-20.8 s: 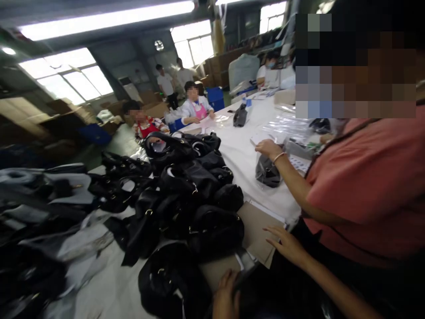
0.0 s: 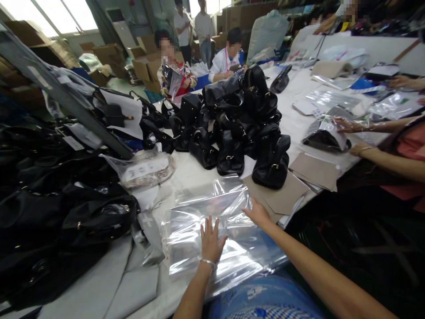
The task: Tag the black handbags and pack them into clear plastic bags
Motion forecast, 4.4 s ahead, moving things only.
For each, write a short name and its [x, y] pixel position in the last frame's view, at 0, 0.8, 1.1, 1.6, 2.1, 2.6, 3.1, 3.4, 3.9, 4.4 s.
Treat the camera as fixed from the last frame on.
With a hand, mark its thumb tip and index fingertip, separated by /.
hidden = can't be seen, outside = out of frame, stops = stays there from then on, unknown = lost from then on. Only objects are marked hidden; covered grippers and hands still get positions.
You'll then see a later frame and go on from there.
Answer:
clear plastic bag: [222, 232] [221, 224] [218, 222] [218, 226] [216, 228] [213, 229] [211, 231] [211, 230] [213, 228] [213, 227]
left hand: [223, 236]/[218, 220] [208, 213]/[205, 201] [207, 205]/[207, 196] [206, 202]/[207, 195] [202, 196]/[203, 196] [206, 205]/[205, 185] [197, 187]/[198, 180] [196, 179]/[195, 174] [219, 222]/[217, 219] [221, 221]/[222, 220]
right hand: [243, 207]/[247, 200] [240, 222]/[231, 219] [240, 224]/[233, 220] [245, 229]/[237, 222] [242, 227]/[237, 224] [243, 228]/[237, 224] [243, 230]/[237, 226] [244, 230]/[236, 225] [243, 228]/[238, 226] [221, 216]/[219, 220]

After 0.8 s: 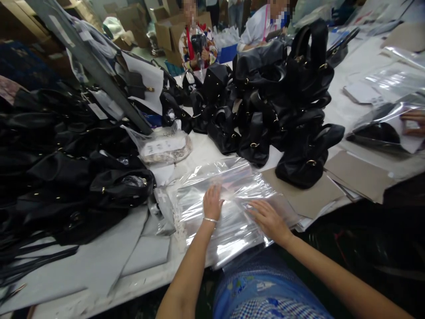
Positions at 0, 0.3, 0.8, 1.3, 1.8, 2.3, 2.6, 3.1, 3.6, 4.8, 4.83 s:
clear plastic bag: [234, 213] [232, 210] [232, 214] [230, 216] [227, 217] [225, 216] [227, 216] [226, 214] [228, 215] [239, 220] [238, 221]
left hand: [221, 199]/[220, 187] [221, 192]/[222, 183] [220, 189]/[222, 182] [217, 182]/[217, 182] [220, 191]/[221, 171] [213, 172]/[215, 165] [214, 163]/[213, 159] [231, 210]/[230, 207] [235, 211]/[236, 210] [228, 208]/[226, 201] [224, 204]/[221, 196]
right hand: [255, 216]/[246, 211] [255, 217]/[248, 212] [258, 223]/[251, 214] [255, 220]/[250, 215] [256, 221]/[249, 216] [256, 223]/[249, 217] [256, 223]/[249, 217] [257, 221]/[251, 218] [236, 205]/[232, 208] [251, 212]/[250, 214] [253, 214]/[251, 215]

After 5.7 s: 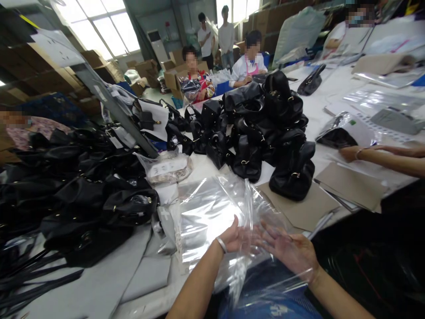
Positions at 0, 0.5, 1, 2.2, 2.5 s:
clear plastic bag: [256, 244] [250, 243] [250, 243] [224, 232] [220, 220]
left hand: [234, 214]/[258, 228] [225, 214]/[226, 205] [254, 230]/[243, 212] [193, 206]/[188, 204] [184, 200]/[181, 202]
right hand: [292, 234]/[287, 236] [290, 224]/[286, 225] [277, 226]/[274, 229] [260, 209]/[259, 206] [251, 215]/[247, 209]

